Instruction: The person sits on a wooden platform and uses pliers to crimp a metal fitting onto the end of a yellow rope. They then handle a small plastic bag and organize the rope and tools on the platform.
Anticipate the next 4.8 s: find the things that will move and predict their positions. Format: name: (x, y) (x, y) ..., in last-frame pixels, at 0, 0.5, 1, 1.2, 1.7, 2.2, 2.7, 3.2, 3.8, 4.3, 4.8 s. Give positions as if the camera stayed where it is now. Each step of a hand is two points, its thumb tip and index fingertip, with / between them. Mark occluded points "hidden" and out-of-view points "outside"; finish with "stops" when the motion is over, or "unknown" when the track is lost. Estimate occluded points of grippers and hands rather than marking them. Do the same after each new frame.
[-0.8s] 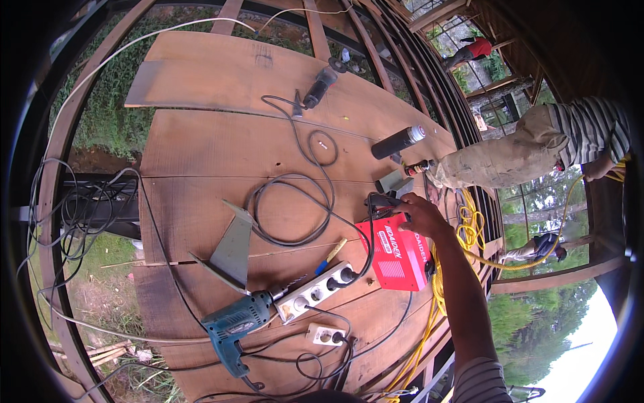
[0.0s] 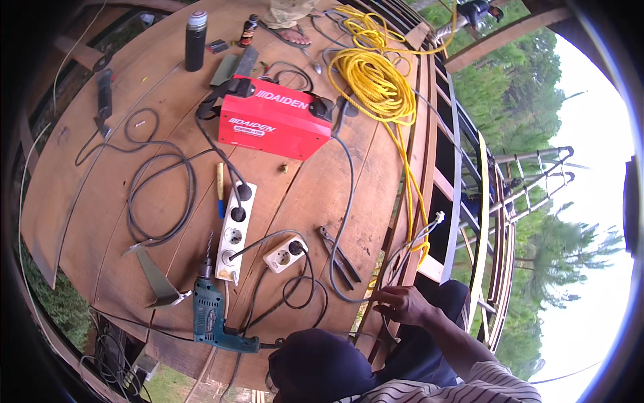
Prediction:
left hand: (290, 349)/(295, 366) (400, 321)/(389, 344) (469, 340)/(454, 344) (536, 332)/(523, 328) (516, 335)/(515, 323) (520, 339)/(517, 328) (508, 340)/(506, 329) (521, 340)/(519, 330) (520, 348)/(520, 339) (501, 364)/(505, 356) (499, 357)/(502, 347)
right hand: (378, 309)/(373, 298) (471, 316)/(470, 305) (503, 332)/(501, 320) (512, 338)/(512, 327) (504, 347)/(504, 337) (503, 348)/(503, 339) (485, 356)/(482, 351) (482, 362)/(480, 358) (485, 363)/(482, 359) (489, 374)/(484, 368) (526, 346)/(526, 336)

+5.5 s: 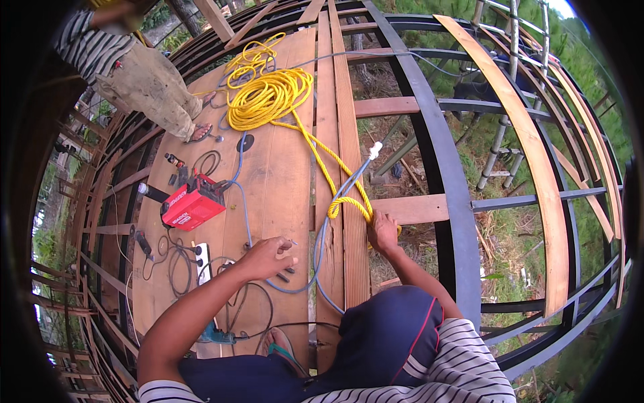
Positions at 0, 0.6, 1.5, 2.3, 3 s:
yellow rope: (270, 99) (255, 88) (276, 105) stops
long dark pliers: (282, 272) (282, 272) (282, 272) (282, 272) (270, 301)
blue-grey cable with white plug: (294, 291) (274, 251) (307, 305) stops
left hand: (298, 261)/(287, 244) (275, 250)/(278, 252) (184, 227)/(178, 219) (168, 383)/(157, 372) (88, 363)/(92, 359)
right hand: (371, 226)/(375, 209) (375, 72)/(373, 81) outside/(278, 384) (259, 290)/(253, 273) (183, 312)/(186, 311)

